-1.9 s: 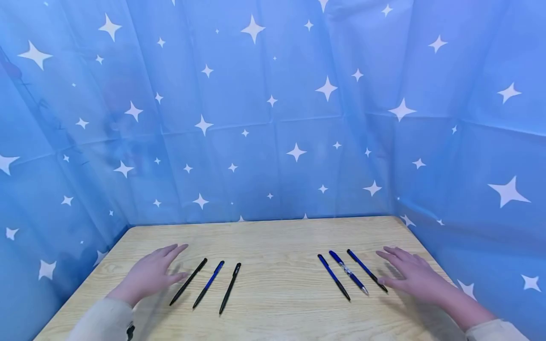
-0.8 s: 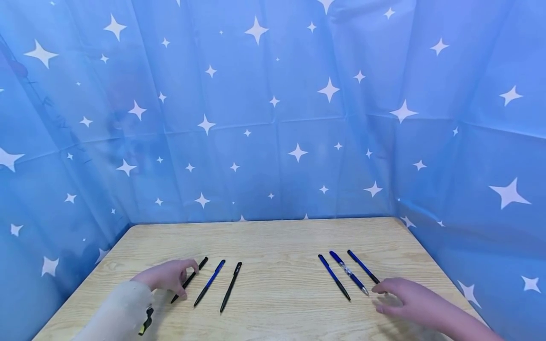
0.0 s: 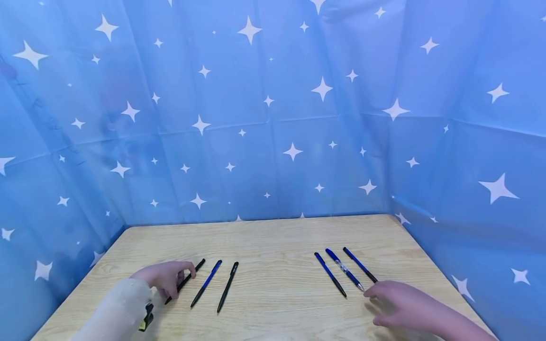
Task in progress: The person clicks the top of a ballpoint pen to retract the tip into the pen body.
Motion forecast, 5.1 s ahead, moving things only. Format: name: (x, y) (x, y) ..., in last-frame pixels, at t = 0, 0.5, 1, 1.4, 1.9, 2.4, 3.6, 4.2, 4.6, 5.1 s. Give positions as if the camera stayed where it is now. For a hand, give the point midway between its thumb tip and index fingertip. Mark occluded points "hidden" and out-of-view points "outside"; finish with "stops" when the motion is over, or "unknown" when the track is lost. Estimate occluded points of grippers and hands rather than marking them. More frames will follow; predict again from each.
black ballpoint pen: (185, 281) (185, 278) (204, 269) (220, 266) (243, 261) (264, 253) (291, 250) (293, 252) stops
left hand: (190, 289) (186, 284) (206, 275) (222, 272) (244, 266) (266, 257) (298, 258) (301, 262) stops
right hand: (376, 312) (365, 303) (344, 289) (331, 276) (315, 268) (307, 253) (301, 230) (302, 232) stops

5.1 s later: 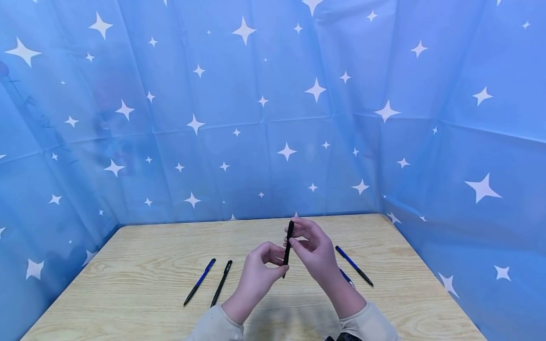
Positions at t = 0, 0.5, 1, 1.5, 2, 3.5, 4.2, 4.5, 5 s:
black ballpoint pen: (288, 249) (286, 252) (278, 253) (248, 251) (212, 253) (174, 278) stops
left hand: (294, 261) (293, 263) (284, 267) (250, 264) (214, 265) (175, 285) (177, 286) (189, 281) (209, 285)
right hand: (297, 231) (295, 234) (291, 240) (304, 251) (320, 267) (341, 293) (341, 293) (335, 291) (322, 291)

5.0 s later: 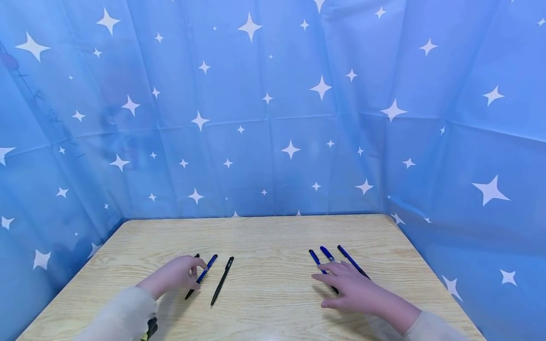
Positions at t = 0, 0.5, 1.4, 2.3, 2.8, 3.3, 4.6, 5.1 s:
blue pen with black grip: (201, 278) (202, 277) (206, 275) (242, 263) (256, 254) (267, 251) (282, 250) (282, 250)
left hand: (211, 281) (209, 286) (210, 283) (246, 273) (260, 266) (273, 260) (289, 262) (289, 262)
right hand: (323, 290) (317, 292) (308, 282) (291, 256) (284, 240) (283, 231) (291, 227) (291, 227)

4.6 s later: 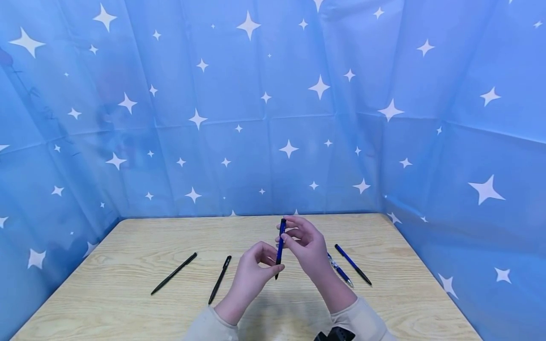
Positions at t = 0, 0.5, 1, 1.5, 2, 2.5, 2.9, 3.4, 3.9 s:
blue pen with black grip: (280, 249) (280, 249) (280, 249) (280, 249) (271, 249) (247, 248) (230, 249) (212, 260) (201, 270)
left hand: (287, 261) (288, 261) (287, 261) (287, 261) (276, 261) (255, 254) (237, 256) (219, 267) (206, 277)
right hand: (289, 226) (290, 226) (291, 226) (290, 225) (290, 228) (305, 242) (311, 257) (320, 278) (330, 287)

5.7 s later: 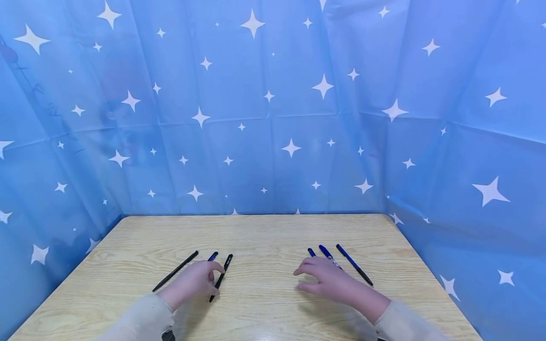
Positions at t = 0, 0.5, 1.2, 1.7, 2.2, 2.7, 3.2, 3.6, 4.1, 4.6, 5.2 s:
black ballpoint pen: (221, 278) (222, 278) (237, 273) (254, 258) (266, 245) (277, 243) (284, 244) (286, 243) (286, 243) (287, 242) (270, 244)
left hand: (227, 285) (227, 290) (235, 281) (256, 268) (269, 256) (281, 256) (290, 257) (292, 257) (292, 257) (292, 257) (273, 258)
right hand: (302, 282) (296, 285) (284, 273) (279, 254) (286, 229) (289, 219) (293, 218) (295, 218) (296, 219) (297, 216) (297, 225)

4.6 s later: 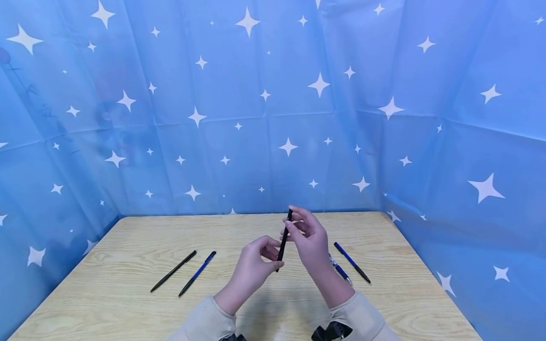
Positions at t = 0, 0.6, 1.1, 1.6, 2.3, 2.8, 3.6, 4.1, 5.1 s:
black ballpoint pen: (284, 241) (267, 243) (243, 253) (222, 271) (216, 277) stops
blue pen with black grip: (321, 269) (321, 269) (321, 269) (321, 269) (321, 269) (321, 269) (321, 269) (318, 269) (309, 262)
left hand: (289, 256) (271, 257) (244, 268) (222, 283) (214, 287) (216, 284) (250, 282) (271, 285) (277, 266)
right hand: (294, 215) (294, 224) (301, 247) (307, 267) (311, 289) (317, 287) (324, 278) (324, 282) (320, 274)

